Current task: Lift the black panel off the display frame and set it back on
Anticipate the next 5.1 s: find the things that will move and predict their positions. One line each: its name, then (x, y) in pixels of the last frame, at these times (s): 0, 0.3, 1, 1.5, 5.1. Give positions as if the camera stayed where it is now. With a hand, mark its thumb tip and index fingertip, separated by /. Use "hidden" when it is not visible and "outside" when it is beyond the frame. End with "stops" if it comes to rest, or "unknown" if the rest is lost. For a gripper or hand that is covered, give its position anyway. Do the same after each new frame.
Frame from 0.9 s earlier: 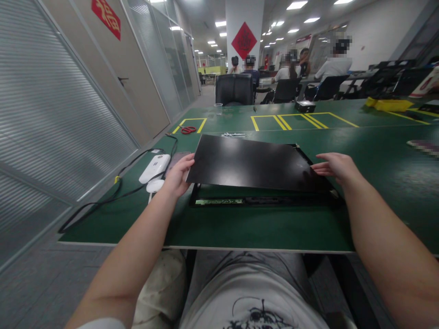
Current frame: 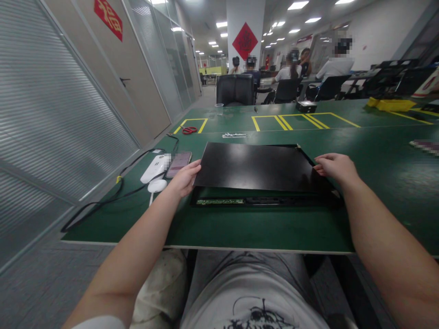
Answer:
left hand: (203, 169)/(205, 158) (205, 170)/(207, 160) (206, 172)/(207, 163) (207, 170)/(208, 161) (221, 197)/(223, 186)

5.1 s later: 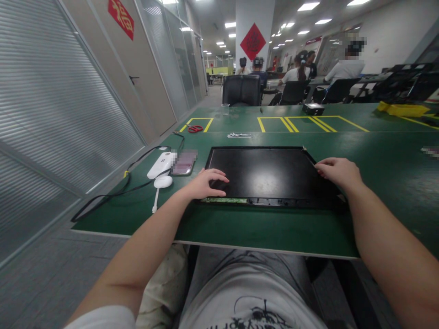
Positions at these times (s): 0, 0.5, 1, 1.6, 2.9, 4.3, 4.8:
left hand: (225, 196)/(228, 184) (226, 196)/(228, 184) (224, 197)/(227, 184) (219, 195)/(226, 184) (218, 195)/(226, 180) (219, 185)/(221, 173) (206, 176)/(207, 174)

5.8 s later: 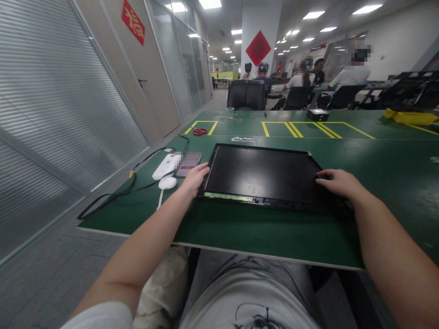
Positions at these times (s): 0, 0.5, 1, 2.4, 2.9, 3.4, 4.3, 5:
black flat panel: (268, 173) (268, 172) (268, 172) (268, 171) (271, 163) (273, 155) (303, 152) (358, 154)
left hand: (210, 169)/(210, 163) (212, 168)/(210, 162) (218, 169)/(212, 162) (221, 172)/(220, 160) (222, 171)/(219, 155) (210, 163)/(210, 152) (213, 169)/(212, 165) (215, 179)/(218, 174)

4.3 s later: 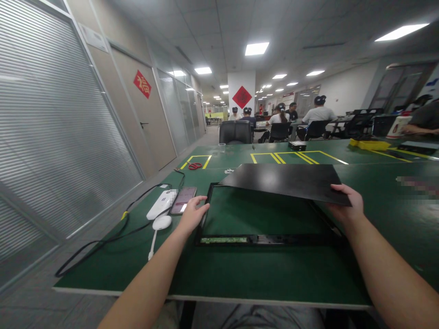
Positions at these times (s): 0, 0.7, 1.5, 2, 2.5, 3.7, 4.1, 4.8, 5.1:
black flat panel: (288, 181) (334, 181) (334, 184) (330, 183) (298, 180) (255, 194) (254, 197) (255, 201) (258, 202)
left hand: (208, 204)/(207, 199) (211, 213)/(213, 208) (212, 215)/(214, 210) (212, 215)/(214, 210) (215, 209)/(211, 200) (200, 198)/(201, 190) (203, 199)/(203, 191) (207, 202)/(206, 194) (207, 203)/(207, 194)
right hand: (330, 188)/(333, 182) (351, 191)/(373, 192) (341, 199)/(359, 200) (339, 191)/(357, 192) (333, 189)/(337, 185) unknown

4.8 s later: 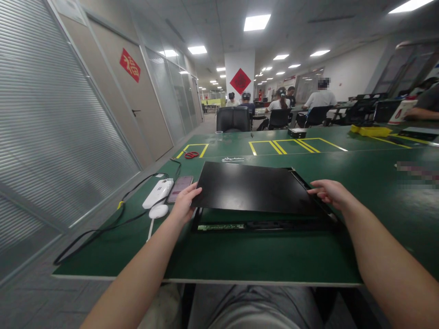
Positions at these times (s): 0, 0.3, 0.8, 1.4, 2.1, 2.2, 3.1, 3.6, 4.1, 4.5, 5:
left hand: (204, 190)/(203, 183) (204, 191)/(204, 183) (207, 193)/(207, 184) (209, 193)/(209, 185) (212, 195)/(211, 187) (212, 195)/(211, 187) (212, 196)/(209, 187) (211, 194)/(210, 186) (210, 197)/(209, 193) (211, 202)/(211, 199) (210, 204)/(209, 199)

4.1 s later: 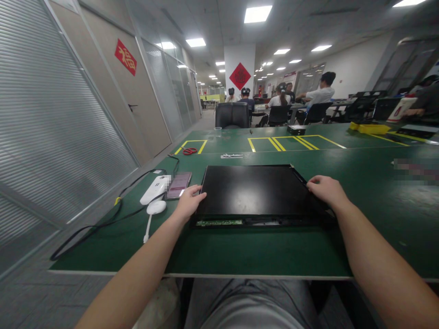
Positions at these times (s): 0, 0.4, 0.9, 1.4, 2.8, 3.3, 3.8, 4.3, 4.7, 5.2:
left hand: (207, 194)/(206, 189) (209, 198)/(208, 196) (208, 200)/(207, 196) (207, 200)/(206, 196) (200, 198)/(199, 197) (194, 198)/(199, 195) (199, 190)/(196, 186) (202, 189)/(197, 183) (202, 189)/(197, 182) (204, 186)/(202, 182)

